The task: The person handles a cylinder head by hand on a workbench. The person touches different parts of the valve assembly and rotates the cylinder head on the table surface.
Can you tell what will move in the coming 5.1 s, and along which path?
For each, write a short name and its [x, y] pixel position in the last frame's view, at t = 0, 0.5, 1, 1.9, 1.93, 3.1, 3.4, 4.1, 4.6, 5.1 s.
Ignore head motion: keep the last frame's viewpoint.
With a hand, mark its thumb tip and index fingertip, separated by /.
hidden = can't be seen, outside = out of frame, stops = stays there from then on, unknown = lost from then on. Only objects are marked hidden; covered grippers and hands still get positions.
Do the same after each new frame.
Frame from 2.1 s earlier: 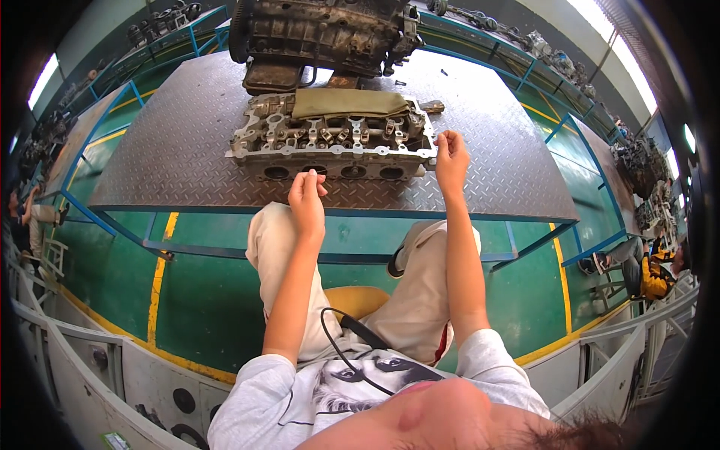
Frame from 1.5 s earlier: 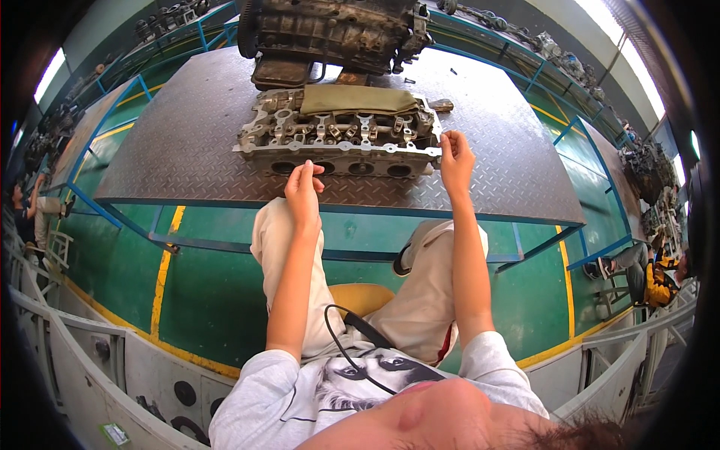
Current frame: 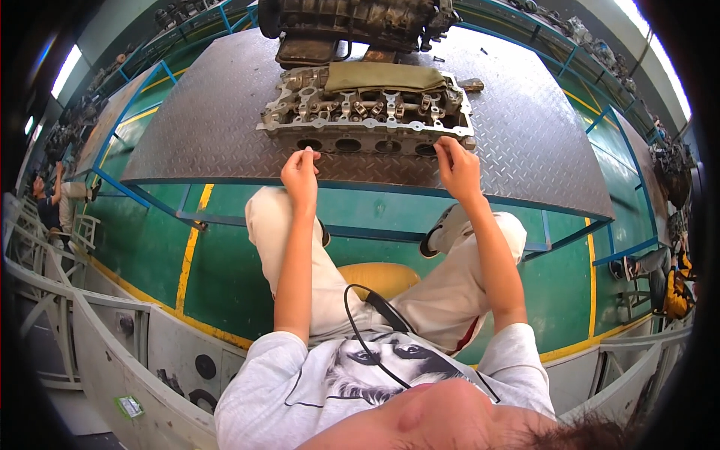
left hand: [308, 147]/[317, 154] [292, 152]/[298, 155] [303, 143]/[310, 141] [314, 146]/[323, 149] [314, 146]/[324, 149] [313, 148]/[312, 152] [308, 155]/[304, 159] [303, 142]/[299, 145] [299, 149]/[296, 153] [287, 154]/[285, 157]
right hand: [442, 145]/[445, 142] [424, 153]/[427, 151] [432, 144]/[426, 146] [432, 164]/[433, 166] [432, 166]/[434, 168] [441, 168]/[444, 168] [440, 161]/[444, 163] [438, 149]/[443, 153] [434, 160]/[440, 163] [425, 166]/[434, 171]

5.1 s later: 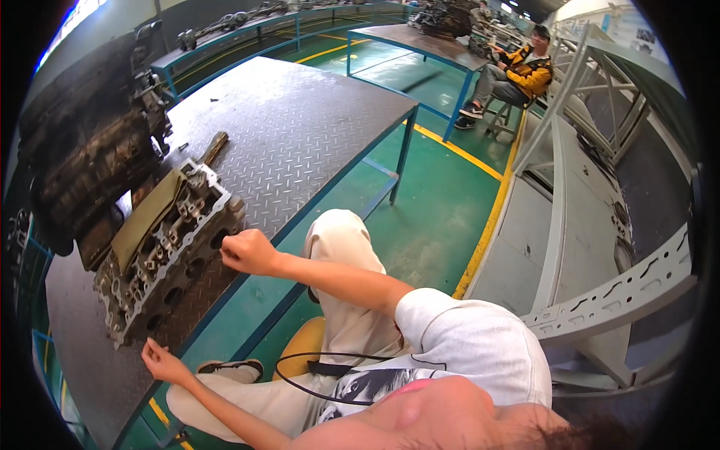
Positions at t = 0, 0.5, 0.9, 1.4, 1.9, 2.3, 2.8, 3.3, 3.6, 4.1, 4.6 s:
right hand: [225, 254]/[233, 250] [225, 253]/[233, 250] [226, 256]/[235, 254] [224, 258]/[233, 256] [228, 298]/[235, 295] [235, 330]/[240, 324] [225, 247]/[232, 246] [224, 249]/[224, 244] [226, 242]/[227, 238] [219, 251]/[221, 254] [227, 239]/[226, 244]

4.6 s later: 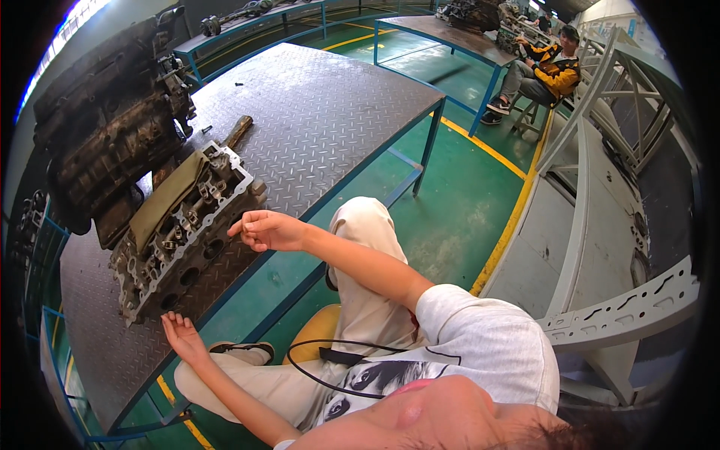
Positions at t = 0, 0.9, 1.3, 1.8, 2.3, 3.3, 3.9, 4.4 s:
left hand: [161, 320]/[166, 317] [159, 320]/[164, 318] [161, 319]/[165, 317] [158, 321]/[167, 322] [160, 318]/[173, 323] [165, 315]/[172, 311] [168, 314]/[171, 308] [164, 306]/[167, 299]
right hand: [247, 224]/[246, 229] [251, 230]/[254, 234] [252, 228]/[256, 234] [250, 247]/[267, 251] [256, 222]/[257, 228] [257, 215]/[261, 224] [261, 212]/[258, 221] [253, 200]/[249, 208]

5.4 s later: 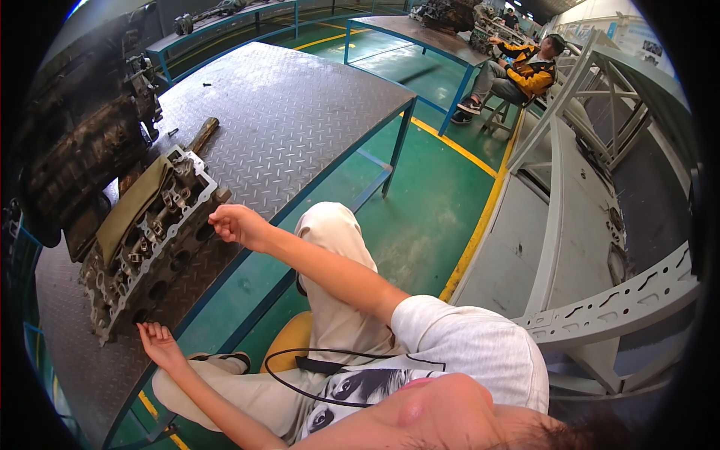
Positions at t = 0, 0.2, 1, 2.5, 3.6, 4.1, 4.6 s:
left hand: [137, 325]/[144, 325] [140, 320]/[150, 329] [142, 326]/[147, 323] [141, 326]/[147, 322] [143, 321]/[145, 313] [159, 303]/[160, 298] [153, 313]/[158, 316]
right hand: [214, 214]/[216, 221] [214, 217]/[217, 226] [218, 215]/[220, 221] [227, 213]/[225, 221] [224, 213]/[222, 219] [231, 201]/[230, 207] [232, 193]/[231, 195]

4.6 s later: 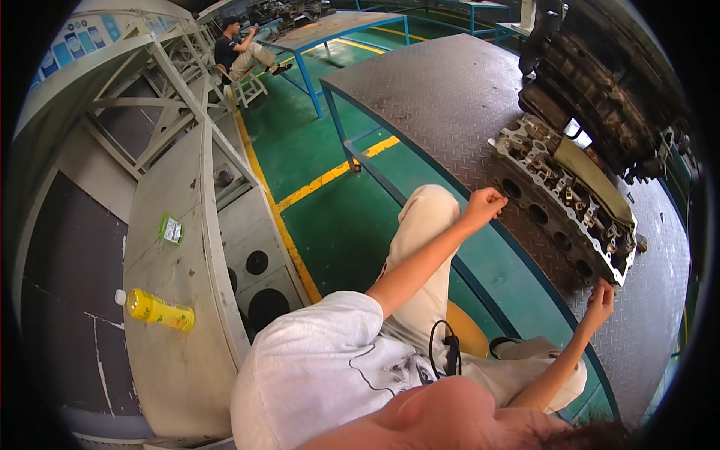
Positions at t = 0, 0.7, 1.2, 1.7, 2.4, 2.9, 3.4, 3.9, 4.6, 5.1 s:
left hand: [506, 198]/[502, 203] [517, 203]/[513, 209] [513, 205]/[512, 216] [497, 192]/[487, 203] [498, 207]/[498, 208] [512, 174]/[511, 179] [505, 173]/[498, 178] [506, 176]/[498, 177] [515, 192]/[508, 191] [513, 182]/[505, 183]
right hand: [601, 281]/[598, 278] [603, 287]/[604, 284] [623, 311]/[623, 299] [581, 310]/[578, 306] [592, 284]/[589, 284] [615, 259]/[615, 263] [607, 270]/[604, 274] [595, 277]/[594, 283] [593, 288]/[591, 292] [593, 278]/[592, 282]

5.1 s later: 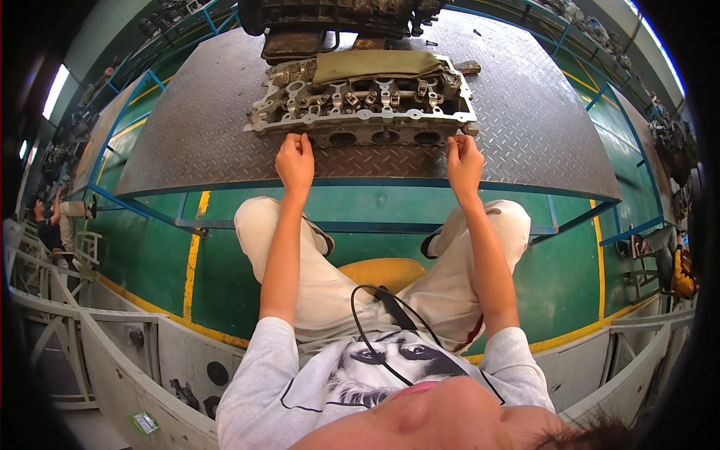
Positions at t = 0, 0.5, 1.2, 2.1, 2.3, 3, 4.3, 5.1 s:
left hand: [307, 135]/[302, 142] [305, 132]/[302, 139] [304, 133]/[300, 139] [312, 133]/[310, 139] [316, 134]/[312, 139] [345, 154]/[339, 157] [354, 181]/[350, 183] [345, 178]/[341, 182]
right hand: [451, 140]/[454, 143] [453, 134]/[455, 136] [456, 133]/[458, 135] [456, 139]/[459, 141] [449, 141]/[452, 144] [438, 151]/[442, 152] [374, 167]/[379, 156] [380, 184]/[381, 187]

